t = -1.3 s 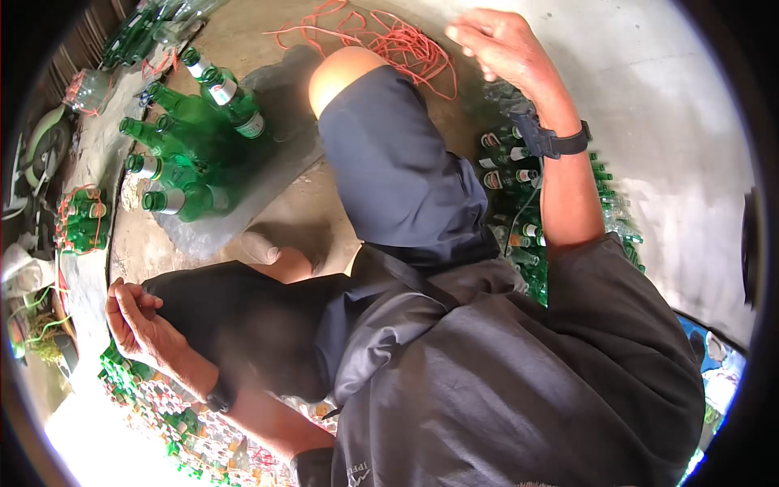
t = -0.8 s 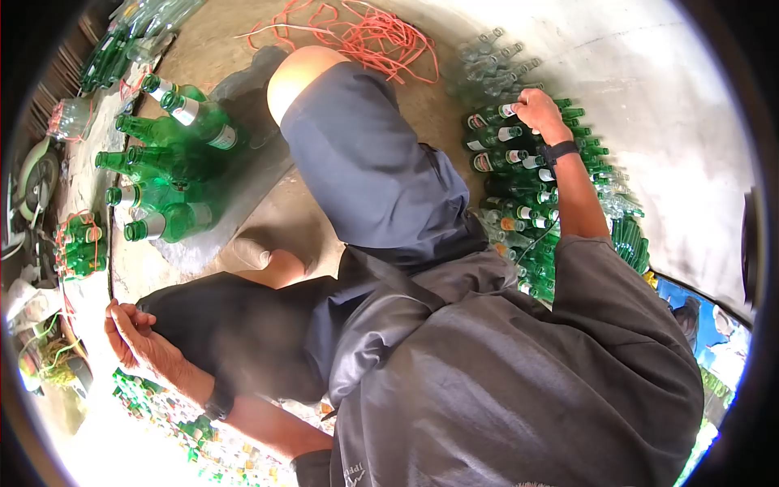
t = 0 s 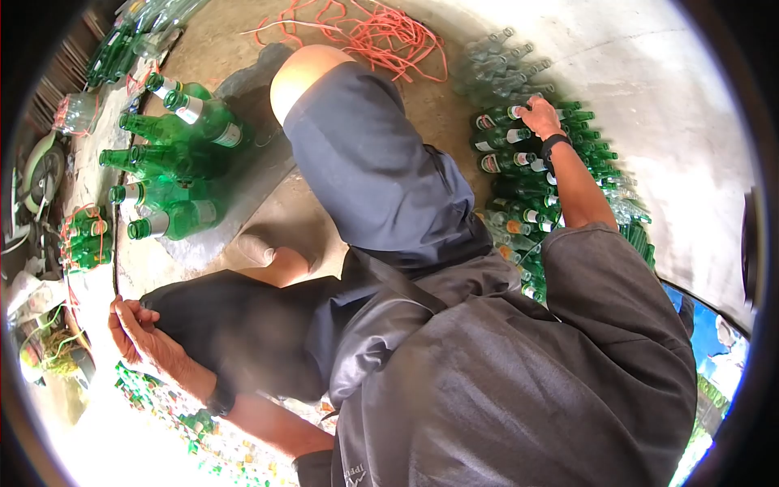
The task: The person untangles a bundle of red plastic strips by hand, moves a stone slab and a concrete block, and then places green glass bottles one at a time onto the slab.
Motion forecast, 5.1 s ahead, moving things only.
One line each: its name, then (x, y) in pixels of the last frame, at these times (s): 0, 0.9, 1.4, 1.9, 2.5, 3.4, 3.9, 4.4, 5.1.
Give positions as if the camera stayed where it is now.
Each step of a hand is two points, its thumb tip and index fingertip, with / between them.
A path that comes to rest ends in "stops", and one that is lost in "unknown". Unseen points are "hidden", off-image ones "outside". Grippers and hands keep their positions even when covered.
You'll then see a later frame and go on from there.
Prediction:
green glass beer bottle: (498, 117) (490, 114) (454, 57) outside (223, 126) (197, 196) (199, 192) stops
right hand: (517, 109)/(529, 103) (507, 103)/(516, 97) (491, 35)/(500, 35) outside (200, 90)/(211, 75) (164, 197)/(174, 176) (162, 210)/(168, 178) (246, 53)/(257, 48) (522, 124)/(537, 124)

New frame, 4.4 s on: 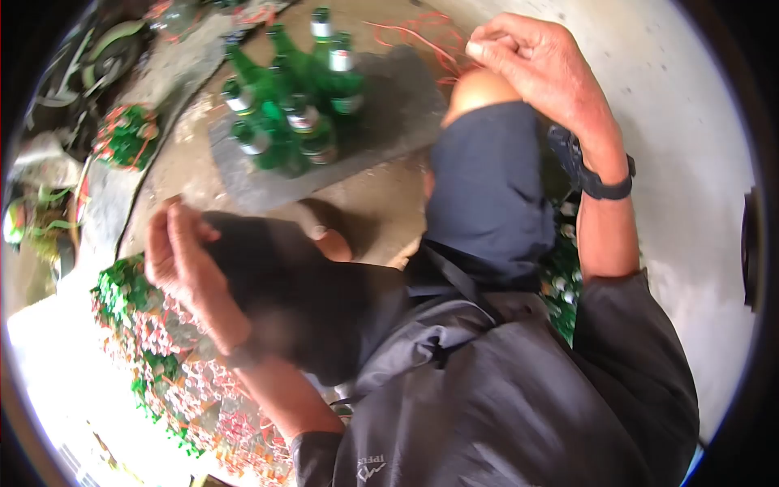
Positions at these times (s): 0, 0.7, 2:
right hand: (476, 51)/(479, 52) (582, 201)/(593, 206) (573, 190)/(581, 190)

